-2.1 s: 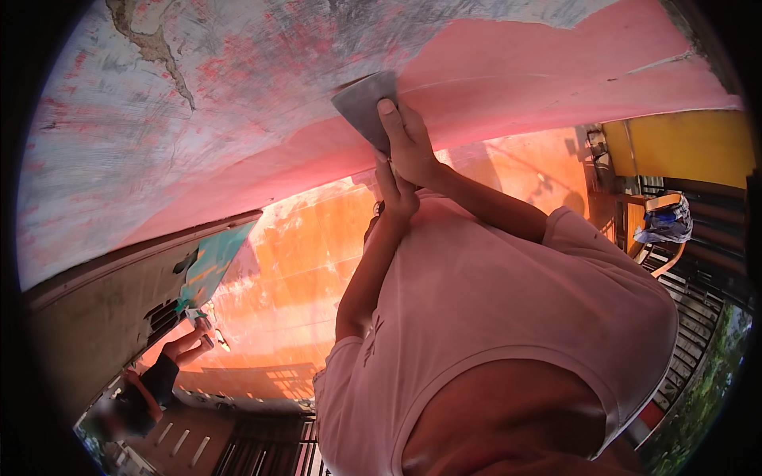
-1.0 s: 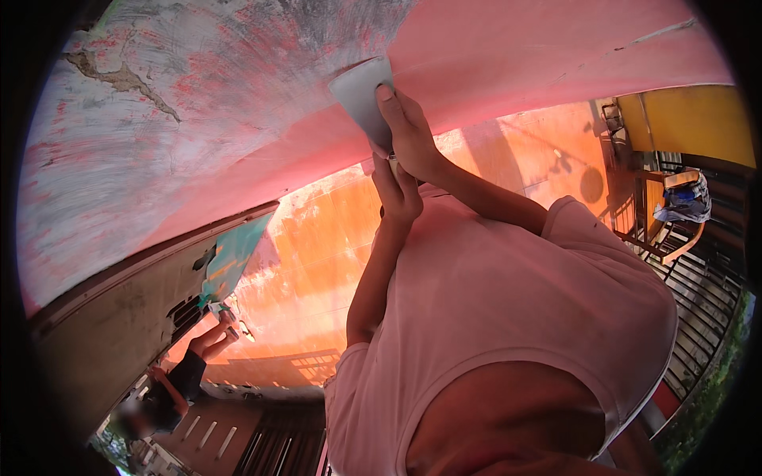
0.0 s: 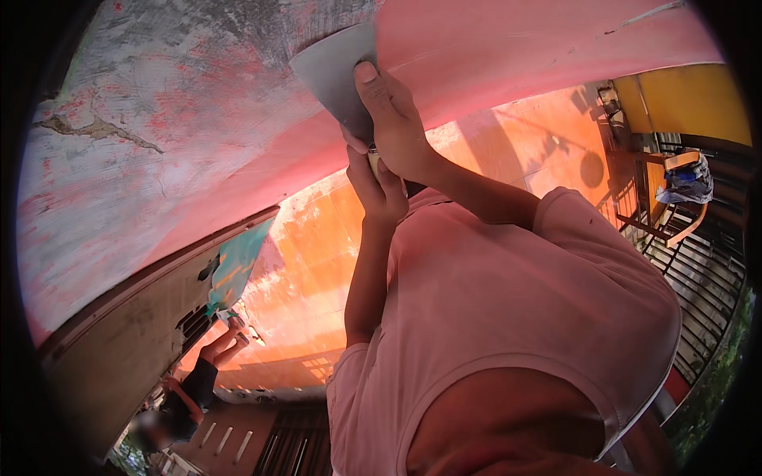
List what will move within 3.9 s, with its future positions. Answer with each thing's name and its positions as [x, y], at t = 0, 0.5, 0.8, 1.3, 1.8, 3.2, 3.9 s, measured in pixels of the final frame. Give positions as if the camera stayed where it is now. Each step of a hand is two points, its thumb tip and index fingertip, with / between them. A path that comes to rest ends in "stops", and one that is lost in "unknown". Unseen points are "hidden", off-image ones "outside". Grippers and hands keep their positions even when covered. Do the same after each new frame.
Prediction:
metal paint scraper with wooden handle: [355, 101] [354, 109] [355, 92] [351, 90] [363, 87] [357, 175] [391, 172]
left hand: [379, 160]/[363, 121] [382, 165]/[359, 126] [385, 158]/[368, 127] [384, 155]/[372, 129] [397, 158]/[375, 120] [380, 200]/[381, 177] [423, 186]/[412, 173]
right hand: [364, 66]/[346, 104] [365, 72]/[347, 108] [371, 54]/[353, 98] [370, 47]/[349, 97] [382, 41]/[363, 92] [474, 141]/[487, 146] [427, 186]/[405, 181]

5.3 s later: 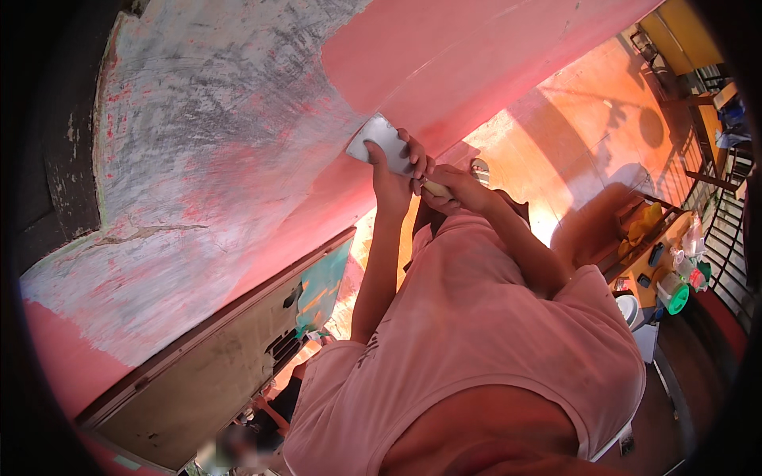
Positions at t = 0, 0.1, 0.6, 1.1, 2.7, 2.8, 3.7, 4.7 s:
metal paint scraper with wooden handle: [399, 159] [399, 159] [395, 159] [393, 162] [387, 206] [387, 206] [384, 213] [362, 191]
left hand: [360, 141]/[406, 140] [360, 143]/[409, 139] [361, 142]/[406, 142] [390, 143]/[402, 148] [420, 232]/[410, 174] [419, 233]/[409, 174] [416, 242]/[387, 182] [404, 224]/[374, 184]
right hand: [427, 172]/[427, 193] [427, 173]/[433, 193] [423, 176]/[437, 194] [430, 176]/[428, 199] [438, 214]/[450, 197] [439, 214]/[450, 198] [510, 144]/[525, 150] [373, 153]/[395, 62]

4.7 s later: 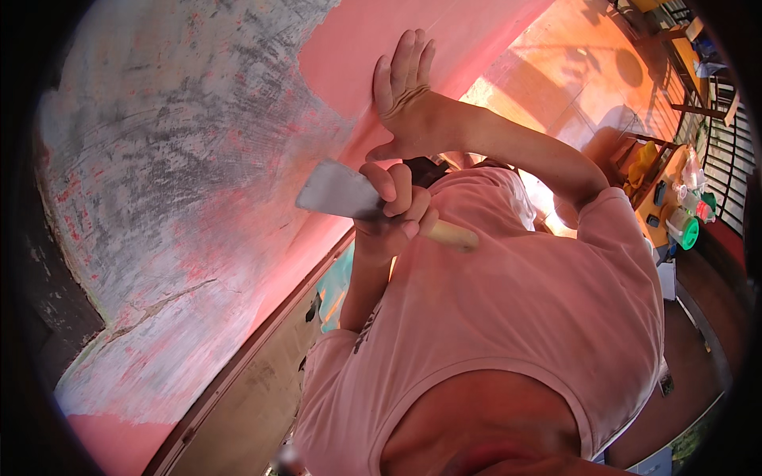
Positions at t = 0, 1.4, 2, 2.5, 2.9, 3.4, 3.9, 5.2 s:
metal paint scraper with wooden handle: [371, 205] [383, 164] [379, 161] [368, 168] [372, 170] [379, 169] [378, 170] [363, 170]
left hand: [422, 228]/[385, 196] [376, 142]/[387, 153] [379, 140]/[389, 155] [366, 141]/[376, 159] [371, 142]/[379, 160] [368, 143]/[379, 159] [371, 142]/[382, 158] [347, 140]/[386, 154]
right hand: [367, 155]/[371, 56] [420, 171]/[418, 183] [421, 169]/[439, 192] [410, 173]/[430, 197] [416, 172]/[438, 196] [417, 169]/[429, 200] [417, 175]/[437, 197] [410, 171]/[411, 191]

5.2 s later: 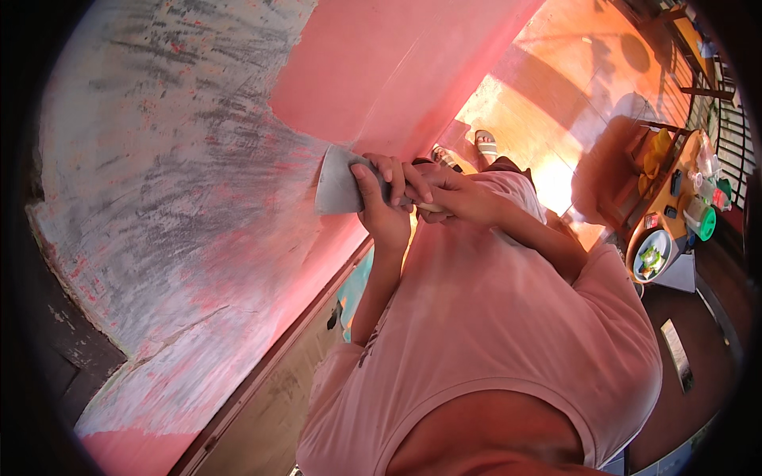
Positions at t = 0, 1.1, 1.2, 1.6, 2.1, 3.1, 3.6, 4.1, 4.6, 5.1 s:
metal paint scraper with wooden handle: [366, 190] [387, 175] [387, 176] [388, 169] [373, 170] [379, 169] [379, 167] [381, 172] [378, 169] [379, 175]
left hand: [346, 163]/[387, 173] [377, 154]/[418, 157] [376, 154]/[417, 158] [378, 146]/[417, 158] [361, 148]/[398, 161] [369, 145]/[402, 166] [365, 147]/[399, 167] [344, 162]/[398, 173] [339, 158]/[393, 168] [340, 168]/[395, 178]
right hand: [414, 187]/[417, 206] [407, 171]/[399, 164] [408, 171]/[399, 160] [411, 167]/[403, 151] [399, 161]/[389, 152] [407, 169]/[403, 174] [405, 170]/[399, 175] [400, 171]/[390, 176] [402, 161]/[395, 177] [401, 174]/[398, 188]

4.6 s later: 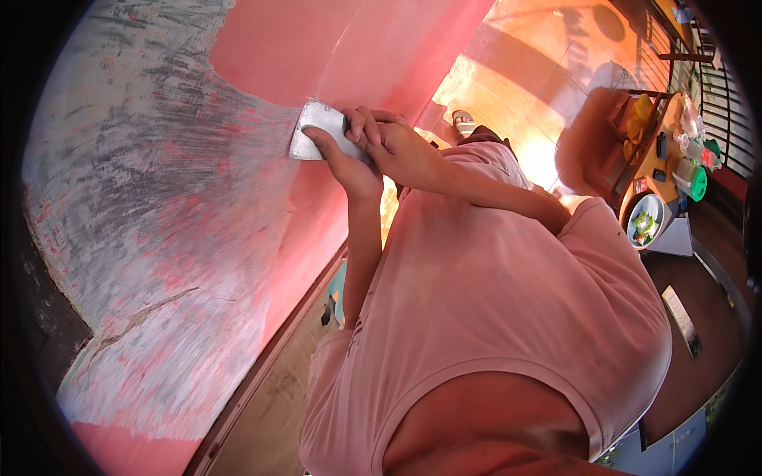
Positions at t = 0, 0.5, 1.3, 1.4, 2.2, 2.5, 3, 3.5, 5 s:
metal paint scraper with wooden handle: [342, 140] [343, 147] [340, 147] [343, 147] [338, 145] [330, 145] [324, 148] [331, 149] [310, 147]
left hand: [299, 131]/[356, 138] [301, 141]/[359, 146] [295, 141]/[354, 142] [295, 141]/[352, 142] [296, 143]/[355, 144] [288, 145]/[350, 145] [269, 150]/[339, 145] [280, 148]/[345, 148] [253, 143]/[328, 137]
right hand: [366, 131]/[362, 150] [366, 144]/[366, 160] [362, 144]/[355, 148] [361, 143]/[353, 148] [365, 144]/[356, 146] [362, 146]/[349, 143] [350, 145]/[341, 141] [346, 150]/[348, 152] [343, 144]/[341, 151]

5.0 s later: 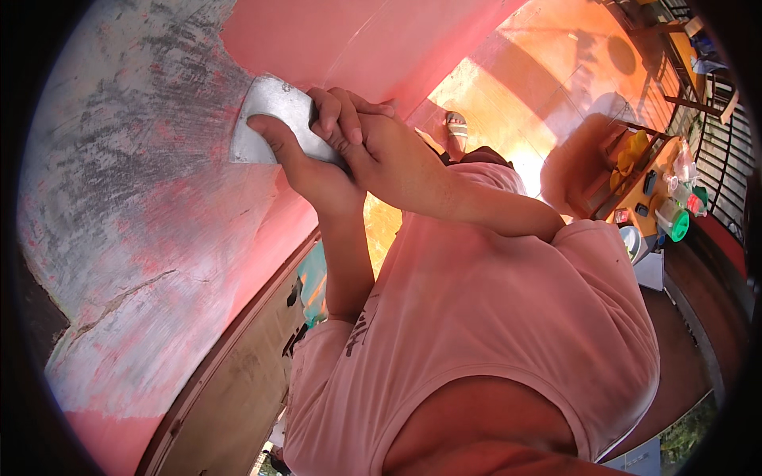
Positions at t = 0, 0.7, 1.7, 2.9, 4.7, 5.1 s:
metal paint scraper with wooden handle: [308, 137] [328, 145] [299, 136] [295, 131] [279, 130] [274, 138]
left hand: [250, 126]/[330, 130] [263, 126]/[342, 125] [238, 130]/[323, 107] [221, 119]/[321, 98] [208, 94]/[323, 89] [209, 89]/[335, 77]
right hand: [342, 138]/[338, 144] [350, 140]/[348, 170] [332, 141]/[336, 178] [327, 135]/[339, 165] [317, 142]/[346, 198] [324, 125]/[353, 192]

